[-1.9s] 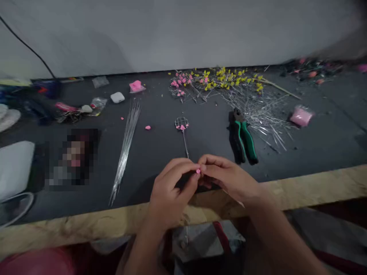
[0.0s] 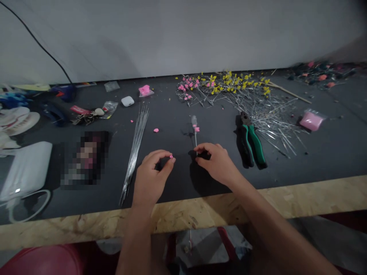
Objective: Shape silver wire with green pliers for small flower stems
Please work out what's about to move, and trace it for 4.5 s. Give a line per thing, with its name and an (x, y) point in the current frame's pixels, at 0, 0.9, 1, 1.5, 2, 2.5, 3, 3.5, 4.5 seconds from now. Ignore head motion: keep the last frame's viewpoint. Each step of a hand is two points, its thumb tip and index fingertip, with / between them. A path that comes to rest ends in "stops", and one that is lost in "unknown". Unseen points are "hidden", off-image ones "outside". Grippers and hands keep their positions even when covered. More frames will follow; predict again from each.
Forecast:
silver wire racket-shaped ornament: (196, 132) (184, 160) (184, 160) (184, 160) (184, 160) (184, 160) (182, 151) (186, 141) (186, 137)
tiny pink clay bud: (171, 157) (175, 160) (175, 160) (176, 160) (176, 160) (175, 160) (174, 150) (179, 136) (180, 132)
small pink clay lump: (156, 130) (156, 130) (156, 130) (156, 130) (156, 130) (156, 130) (156, 130) (156, 130) (200, 150)
left hand: (173, 159)/(172, 157) (172, 162)/(171, 160) (173, 162)/(173, 160) (175, 161)/(175, 160) (175, 162)/(176, 159) (175, 162)/(175, 156) (158, 154)/(160, 150) (157, 143)/(158, 136) (206, 154)/(202, 145)
right hand: (199, 158)/(194, 152) (212, 177)/(202, 174) (212, 177)/(203, 174) (212, 177)/(203, 175) (212, 178)/(203, 175) (211, 177)/(203, 174) (201, 169)/(198, 168) (196, 157)/(193, 159) (209, 150)/(204, 149)

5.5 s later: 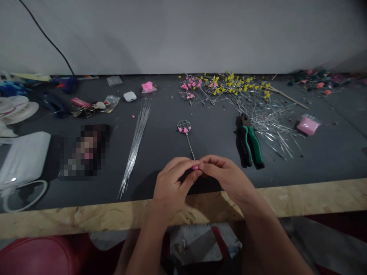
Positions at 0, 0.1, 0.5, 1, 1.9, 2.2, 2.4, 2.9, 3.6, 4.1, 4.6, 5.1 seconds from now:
small pink clay lump: (196, 167) (197, 168) (201, 171) (194, 166) (196, 167) (162, 154) (162, 151) (156, 142) stops
thin pink clay piece: hidden hidden hidden (206, 160) (204, 167) (206, 160) (205, 159) (203, 157) (201, 161) (199, 165) (175, 155) (174, 156)
left hand: (199, 171)/(202, 164) (199, 171)/(203, 166) (201, 174)/(204, 170) (194, 169)/(195, 163) (195, 169)/(195, 168) (168, 154)/(167, 151) (166, 152)/(166, 150) (164, 149)/(159, 139) (207, 171)/(207, 158) (198, 168)/(199, 169) (174, 157)/(174, 153) (173, 155)/(170, 156)
right hand: (199, 165)/(199, 169) (200, 165)/(199, 171) (204, 168)/(204, 176) (205, 162)/(206, 164) (202, 168)/(204, 173) (204, 160)/(205, 165) (205, 157)/(206, 159) (205, 160)/(202, 155) (203, 163)/(205, 161) (200, 162)/(201, 166) (203, 153)/(203, 152) (200, 160)/(201, 159)

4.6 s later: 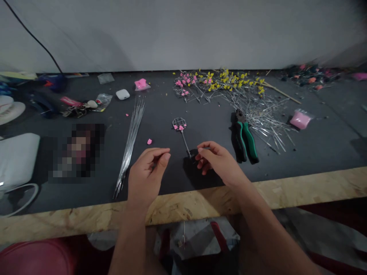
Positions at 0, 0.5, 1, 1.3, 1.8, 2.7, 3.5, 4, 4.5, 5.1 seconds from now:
thin pink clay piece: (169, 154) (169, 154) (171, 155) hidden hidden hidden hidden (155, 154) (160, 155) (163, 154)
left hand: (169, 155)/(168, 151) (167, 153)/(165, 155) (170, 153)/(169, 156) (176, 154)/(177, 154) (196, 163)/(200, 161) (225, 204)/(211, 155) (191, 169)/(194, 169) (159, 154)/(158, 152) (165, 159)/(163, 151) (165, 165)/(160, 151)
right hand: (198, 150)/(198, 150) (195, 158)/(196, 156) (189, 154)/(187, 152) (185, 150)/(184, 152) (193, 141)/(187, 147) (222, 122)/(195, 121) (218, 136)/(200, 141) (202, 149)/(199, 151) (197, 152)/(195, 153) (197, 153)/(195, 155)

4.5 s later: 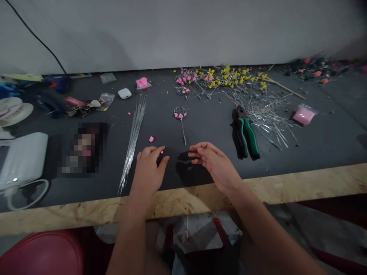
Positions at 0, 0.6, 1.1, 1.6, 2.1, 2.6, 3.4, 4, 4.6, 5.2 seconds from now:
left hand: (167, 156)/(165, 148) (166, 162)/(161, 149) (170, 162)/(164, 149) (173, 163)/(166, 151) (173, 162)/(168, 151) (165, 163)/(165, 152) (165, 154)/(168, 151) (172, 166)/(167, 150) (176, 169)/(170, 152) (168, 162)/(163, 148)

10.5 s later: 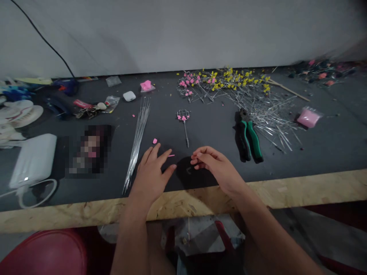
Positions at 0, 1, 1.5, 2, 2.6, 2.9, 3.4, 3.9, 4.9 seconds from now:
left hand: (172, 165)/(171, 152) (175, 168)/(170, 153) (173, 161)/(171, 150) (169, 159)/(173, 149) (174, 156)/(173, 149) (175, 156)/(173, 150) (174, 157)/(175, 157) (173, 157)/(174, 157) (167, 158)/(170, 154)

